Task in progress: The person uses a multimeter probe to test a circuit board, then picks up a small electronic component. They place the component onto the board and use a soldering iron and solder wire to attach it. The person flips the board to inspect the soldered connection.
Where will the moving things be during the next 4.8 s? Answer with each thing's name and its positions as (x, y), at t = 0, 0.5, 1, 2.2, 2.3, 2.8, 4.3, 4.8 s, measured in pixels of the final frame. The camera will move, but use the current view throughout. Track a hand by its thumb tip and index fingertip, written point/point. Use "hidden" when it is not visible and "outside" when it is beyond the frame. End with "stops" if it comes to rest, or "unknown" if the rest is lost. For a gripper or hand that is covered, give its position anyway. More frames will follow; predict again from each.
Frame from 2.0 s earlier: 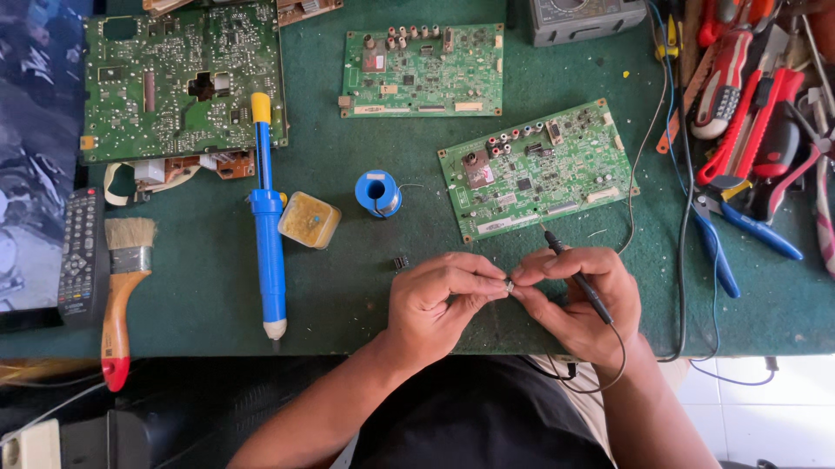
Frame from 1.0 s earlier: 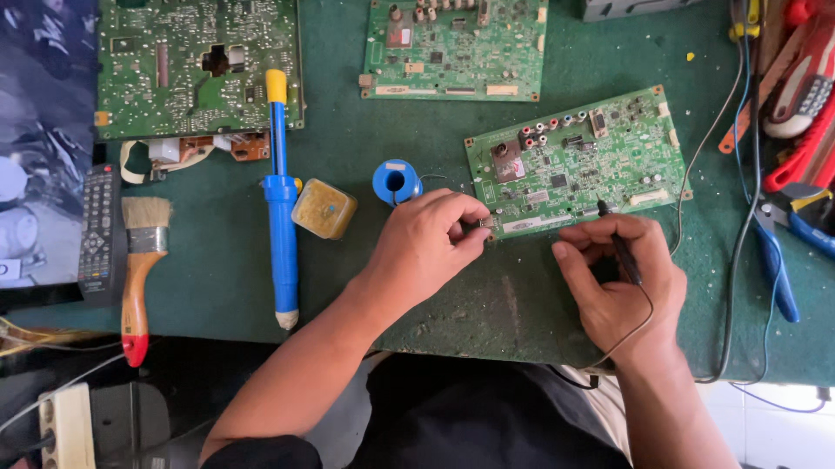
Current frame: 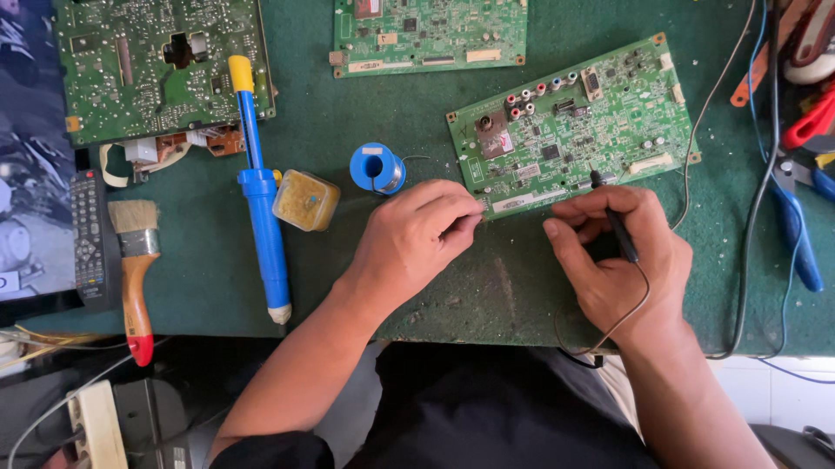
green circuit board with tuner and AV jacks: (571, 128) (571, 128) (571, 128) (571, 128) (571, 128) (563, 124) (572, 191) (561, 210)
black multimeter probe: (616, 221) (612, 227) (604, 222) (649, 280) (649, 280) (649, 280) hidden hidden
small metal USB connector: (480, 208) (479, 205) (481, 209) (472, 210) (470, 213) (461, 199) hidden hidden
left hand: (469, 212)/(477, 210) (469, 213)/(475, 215) (469, 212)/(475, 214) (460, 237)/(465, 211) (455, 239)/(463, 210) (450, 215)/(467, 193) (447, 249)/(450, 233) (431, 225)/(442, 196)
right hand: (553, 220)/(580, 208) (550, 224)/(574, 212) (544, 225)/(568, 209) (565, 144)/(571, 62) (562, 125)/(559, 62) (556, 118)/(554, 66) (522, 269)/(520, 221) (511, 220)/(496, 182)

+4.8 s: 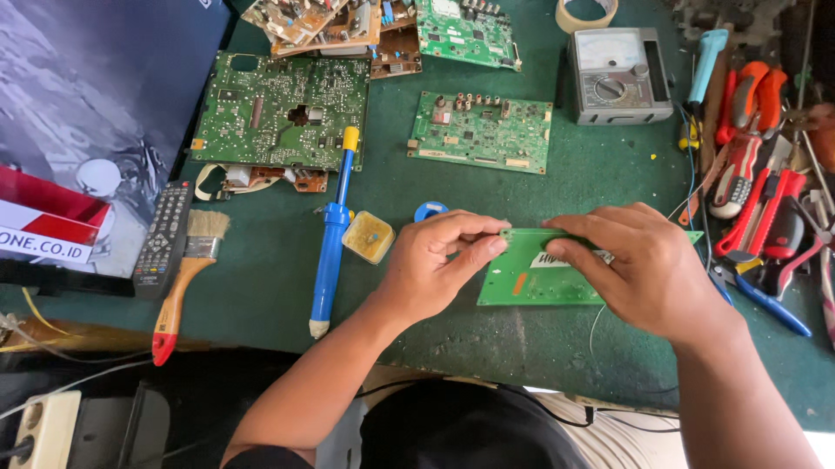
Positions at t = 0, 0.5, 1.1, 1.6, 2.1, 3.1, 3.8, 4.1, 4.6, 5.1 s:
green circuit board with tuner and AV jacks: (574, 267) (582, 288) (611, 274) (614, 276) (631, 263) (625, 255) (617, 250) (611, 246) (564, 273) (586, 231)
small metal USB connector: hidden hidden hidden (534, 322) (534, 324) (526, 326) (518, 321) (515, 322) hidden hidden
left hand: (499, 246)/(506, 230) (506, 262)/(510, 239) (523, 311)/(528, 301) (514, 333)/(529, 320) (526, 333)/(537, 330) (509, 356)/(503, 312) (518, 324)/(517, 298) (516, 324)/(509, 297) (498, 322)/(489, 296) (484, 270)/(468, 239)
right hand: (557, 249)/(546, 225) (567, 266)/(552, 239) (582, 293)/(579, 294) (576, 301)/(578, 315) (583, 300)/(585, 318) (583, 298)/(579, 323) (581, 295)/(570, 320) (571, 295)/(564, 324) (586, 290)/(651, 250) (641, 247)/(688, 191)

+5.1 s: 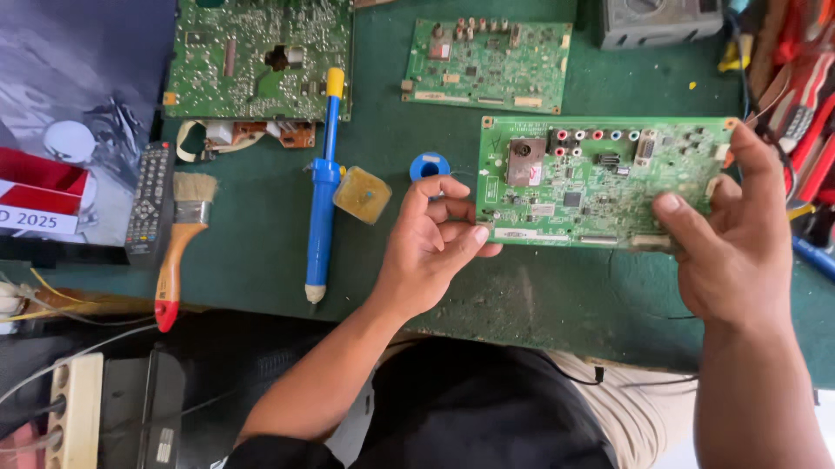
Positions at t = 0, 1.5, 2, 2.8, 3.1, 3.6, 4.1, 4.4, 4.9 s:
green circuit board with tuner and AV jacks: (603, 182) (654, 95) (643, 109) (641, 148) (643, 146) (643, 148) (643, 152) (638, 149) (637, 147)
small metal USB connector: hidden (492, 149) (489, 160) (484, 157) (482, 157) (482, 159) (479, 158) (475, 154) (470, 156)
left hand: (481, 233)/(465, 199) (480, 162)/(480, 148) (476, 169)/(475, 157) (471, 166)/(472, 160) (469, 168)/(471, 159) (469, 172)/(468, 159) (468, 167)/(466, 159) (466, 163)/(464, 153) (464, 166)/(458, 157)
right hand: (665, 201)/(729, 132) (685, 132)/outside (685, 144)/(811, 46) (691, 180)/(750, 136) (692, 177)/(748, 132) (695, 172)/(746, 131) (696, 177)/(742, 134) (689, 177)/(742, 137) (678, 182)/(740, 138)

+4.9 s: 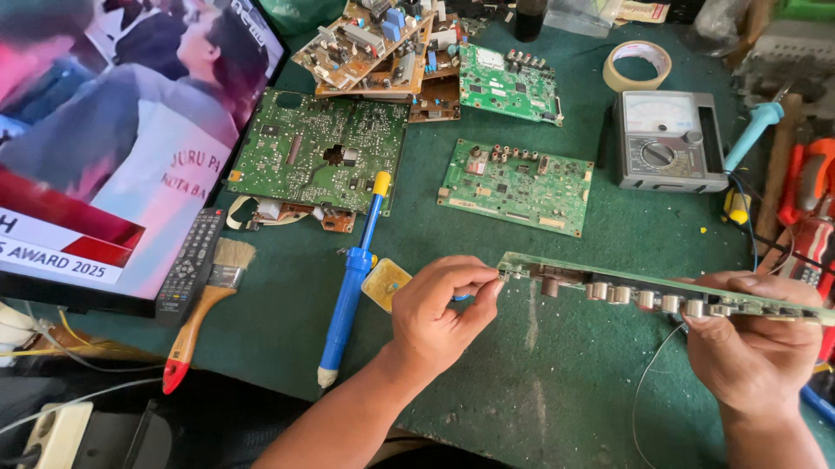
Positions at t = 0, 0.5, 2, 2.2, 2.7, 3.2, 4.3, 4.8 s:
green circuit board with tuner and AV jacks: (659, 289) (662, 284) (621, 266) (588, 273) (600, 298) (617, 313) (613, 318) (593, 319)
small metal USB connector: (504, 276) (500, 277) hidden hidden hidden hidden (518, 337) (506, 338)
left hand: (496, 283)/(492, 276) (497, 286)/(492, 264) (505, 299)/(501, 293) (495, 304)/(491, 297) (520, 306)/(520, 313) (531, 318)/(533, 322) (511, 356)/(517, 322) (499, 355)/(511, 315)
right hand: (697, 322)/(755, 292) (691, 321)/(748, 289) (597, 323)/(708, 244) (588, 343)/(666, 256) (537, 358)/(524, 336) (536, 363)/(534, 346) (531, 351)/(528, 336) (536, 360)/(537, 327)

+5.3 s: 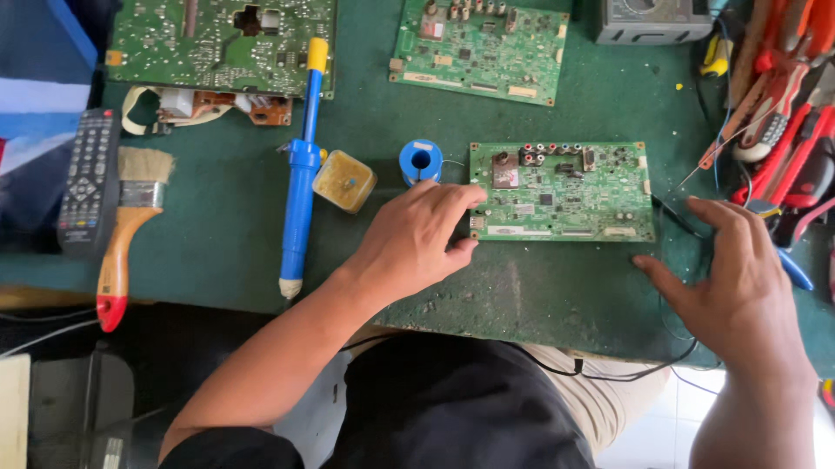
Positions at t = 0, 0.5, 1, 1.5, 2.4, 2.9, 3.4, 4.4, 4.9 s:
left hand: (466, 237)/(477, 202) (465, 236)/(475, 205) (466, 221)/(470, 218) (471, 220)/(475, 217) (466, 225)/(477, 220) (463, 228)/(475, 222) (477, 227)/(482, 226) (464, 231)/(466, 229) (470, 221)/(470, 222)
right hand: (646, 265)/(703, 201) (648, 242)/(684, 196) (613, 242)/(650, 215) (621, 249)/(643, 218) (620, 247)/(645, 217) (621, 249)/(649, 216) (825, 81)/(824, 62) outside unknown

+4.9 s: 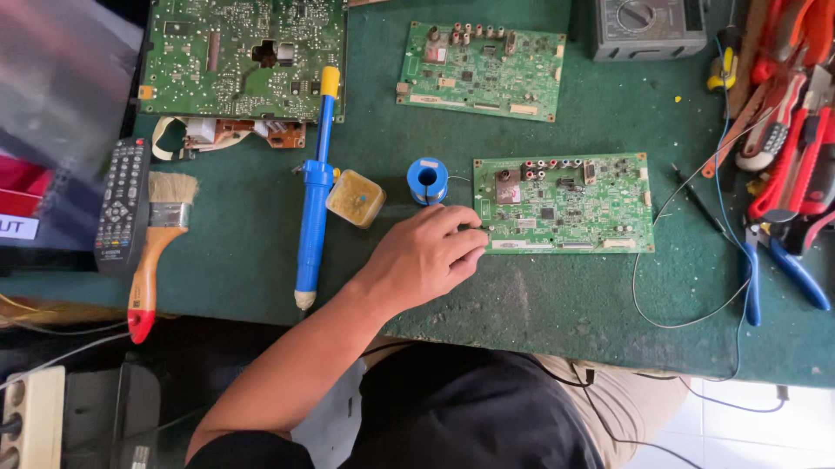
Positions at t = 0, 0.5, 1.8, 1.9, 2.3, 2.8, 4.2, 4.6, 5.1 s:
blue spool of solder wire: (427, 180) (431, 184) (452, 225) (464, 217) (479, 228) (477, 252) (416, 169) stops
soldering iron with light blue handle: hidden (646, 388) (608, 284) (600, 291) (581, 289) (566, 291) (587, 202) (587, 206) (590, 218)
left hand: (478, 244)/(478, 245) (438, 215)/(438, 196) (474, 241)/(474, 193) (473, 235)/(481, 184) (479, 221)/(505, 213) (479, 233)/(505, 208) (475, 228)/(471, 232) stops

